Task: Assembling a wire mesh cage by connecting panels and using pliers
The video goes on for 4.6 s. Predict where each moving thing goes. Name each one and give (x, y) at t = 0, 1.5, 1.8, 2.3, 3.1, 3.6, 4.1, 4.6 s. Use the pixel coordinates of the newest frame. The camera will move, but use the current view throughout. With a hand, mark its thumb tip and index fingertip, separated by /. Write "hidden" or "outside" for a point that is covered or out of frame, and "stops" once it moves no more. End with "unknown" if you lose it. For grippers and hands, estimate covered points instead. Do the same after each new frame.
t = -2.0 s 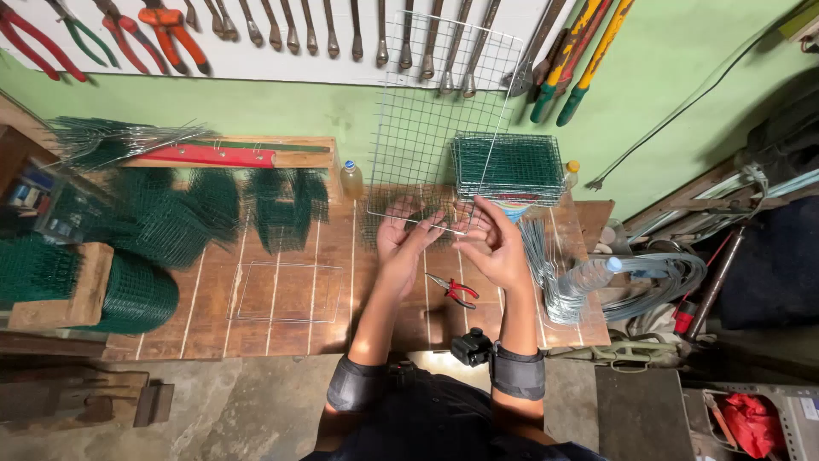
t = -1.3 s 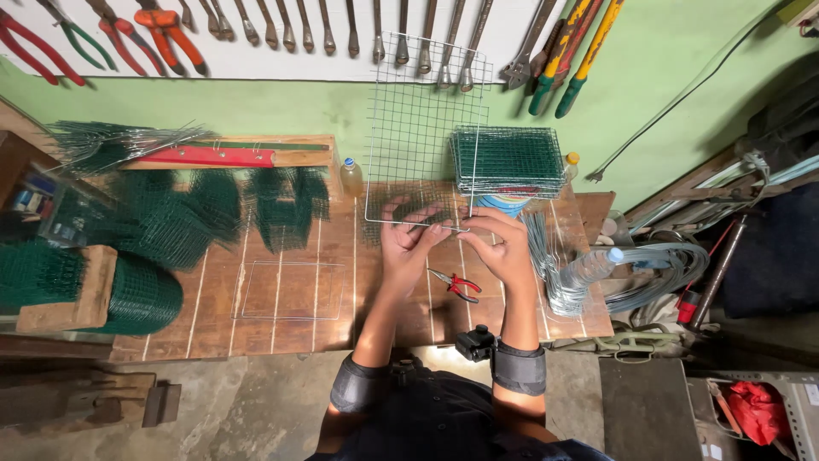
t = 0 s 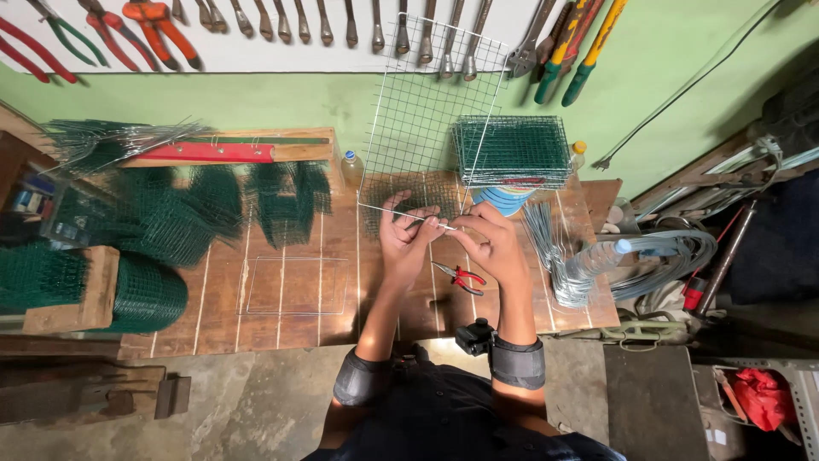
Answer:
wire mesh panel with silver frame: (425, 125) (400, 148) (410, 141) (415, 156) (432, 160) (437, 153) (429, 139) (442, 142)
small red-handled needle-nose pliers: (459, 275) (459, 275) (453, 282) (466, 280) (476, 245) (502, 217) (505, 215) (500, 202)
left hand: (432, 220)/(409, 192) (435, 218)/(411, 198) (441, 227)/(410, 188) (450, 235)/(420, 191) (458, 242)/(432, 195) (461, 245)/(435, 193) (464, 247)/(437, 197) (465, 248)/(447, 199)
right hand: (452, 233)/(457, 222) (451, 266)/(460, 252) (447, 296)/(460, 268) (462, 276)/(463, 279) (480, 256)/(480, 238) (480, 256)/(484, 242) stops

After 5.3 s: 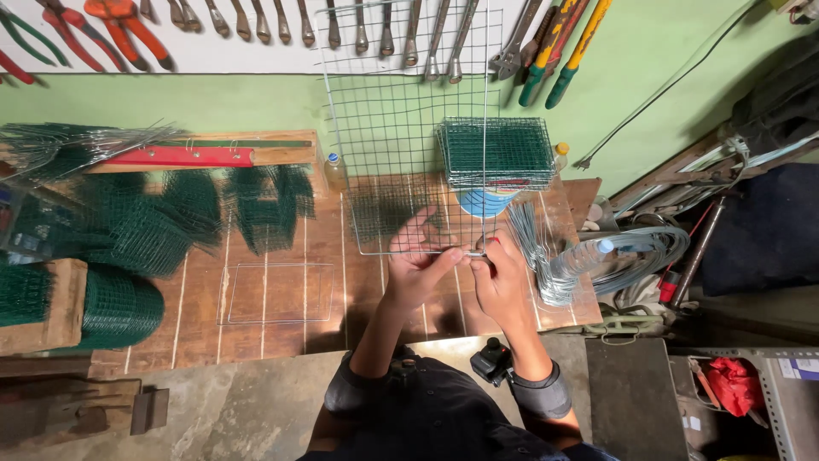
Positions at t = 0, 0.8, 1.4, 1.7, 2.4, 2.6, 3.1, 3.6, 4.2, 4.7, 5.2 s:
wire mesh panel with silver frame: (413, 134) (387, 138) (379, 144) (380, 141) (379, 143) (383, 138) (391, 137) (386, 136) (382, 142) (391, 166) (398, 140)
left hand: (454, 253)/(438, 207) (450, 253)/(432, 220) (449, 251)/(438, 223) (449, 250)/(442, 227) (452, 251)/(445, 232) (452, 251)/(447, 234) (451, 249)/(444, 231) (452, 249)/(447, 235) (455, 251)/(450, 238) (454, 252)/(450, 240) (452, 244)/(447, 224)

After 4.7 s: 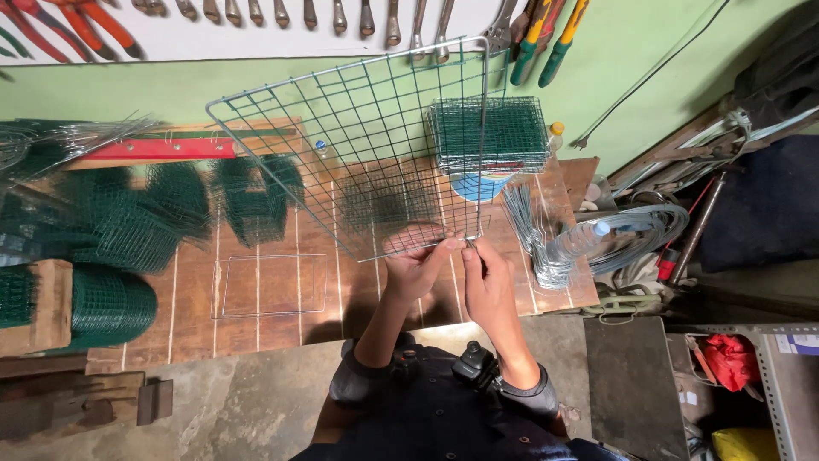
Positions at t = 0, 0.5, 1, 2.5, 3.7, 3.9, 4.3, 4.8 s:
wire mesh panel with silver frame: (381, 156) (388, 129) (388, 133) (392, 159) (481, 237) (489, 258) (392, 129) (365, 139)
small red-handled needle-nose pliers: (471, 242) (472, 243) (484, 256) (454, 249) (462, 259) (466, 260) (457, 240) (461, 257)
left hand: (448, 244)/(444, 231) (446, 235)/(441, 215) (448, 232)/(436, 210) (442, 238)/(443, 228) (448, 239)/(451, 228) (453, 238)/(453, 228) (437, 225)/(430, 209) (413, 223)/(406, 200)
right hand: (467, 248)/(460, 245) (464, 247)/(465, 243) (472, 251)/(474, 234) (463, 245)/(456, 264) (468, 246)/(463, 266) (472, 265)/(468, 247) (457, 241)/(457, 250) (452, 272)/(451, 250)

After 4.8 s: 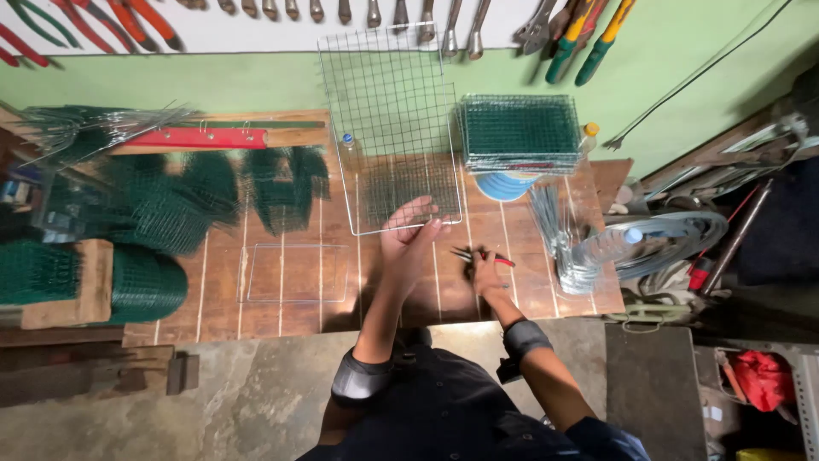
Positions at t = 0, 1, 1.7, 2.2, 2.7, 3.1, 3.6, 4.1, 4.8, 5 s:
wire mesh panel with silver frame: (392, 134) (400, 116) (373, 102) (373, 108) (372, 87) (380, 96) (360, 94) (390, 105) (384, 100) (380, 97)
small red-handled needle-nose pliers: (481, 256) (456, 285) stops
left hand: (437, 222)/(430, 198) (413, 225)/(415, 202) (379, 214)/(377, 187) (376, 220)/(374, 191) (383, 215)/(382, 191) (382, 216)/(380, 198) (374, 211)/(372, 190) (389, 233)/(384, 193) (390, 227)/(386, 198) (391, 223)/(385, 205)
right hand: (471, 270)/(471, 248) (438, 203)/(440, 173) (405, 234)/(413, 208) (404, 231)/(412, 214) (412, 225)/(427, 212) (403, 220)/(437, 212) (403, 223)/(423, 206) (413, 223)/(416, 205) (408, 219)/(408, 201) (404, 220)/(404, 202)

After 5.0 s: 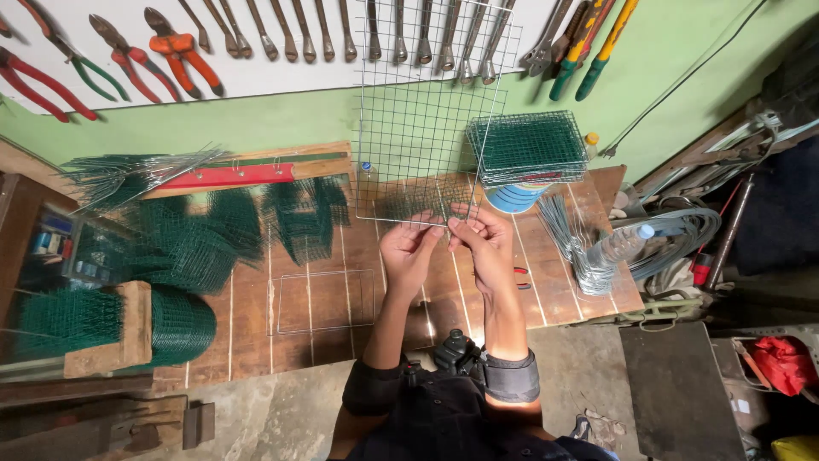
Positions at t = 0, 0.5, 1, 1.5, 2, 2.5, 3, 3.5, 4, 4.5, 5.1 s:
wire mesh panel with silver frame: (425, 115) (424, 119) (410, 129) (421, 138) (406, 142) (421, 142) (434, 142) (429, 138) (428, 143) (436, 145) (432, 132)
left hand: (437, 229)/(430, 213) (437, 232)/(404, 197) (433, 230)/(426, 211) (432, 230)/(430, 211) (439, 235)/(431, 224) (443, 238)/(437, 230) (443, 238)/(440, 226) (441, 236)/(439, 225) (409, 227)/(375, 183) (422, 244)/(401, 196) (418, 238)/(381, 194)
right hand: (454, 223)/(452, 208) (451, 228)/(451, 209) (447, 231)/(447, 213) (459, 227)/(455, 207) (460, 229)/(453, 210) (457, 240)/(452, 216) (459, 240)/(456, 220) (457, 236)/(456, 215) (470, 230)/(472, 207) (463, 227)/(476, 206) (454, 231)/(469, 207)

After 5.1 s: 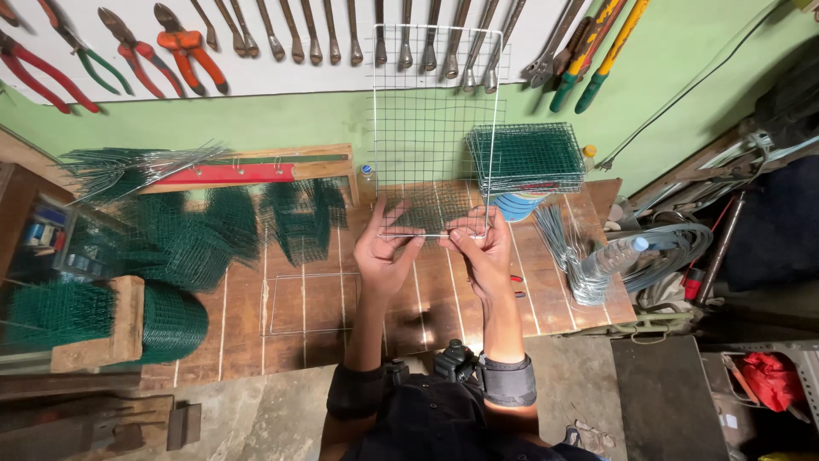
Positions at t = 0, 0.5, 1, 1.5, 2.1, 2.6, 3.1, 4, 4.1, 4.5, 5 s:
wire mesh panel with silver frame: (436, 134) (455, 130) (452, 130) (442, 137) (447, 137) (443, 134) (447, 135) (436, 133) (436, 134) (437, 132) (449, 136)
left hand: (420, 239)/(385, 194) (424, 232)/(392, 196) (426, 237)/(391, 195) (422, 237)/(408, 209) (430, 250)/(413, 206) (430, 247)/(414, 209) (426, 240)/(411, 208) (424, 238)/(405, 207) (423, 237)/(405, 207) (425, 236)/(408, 208) (436, 245)/(422, 206)

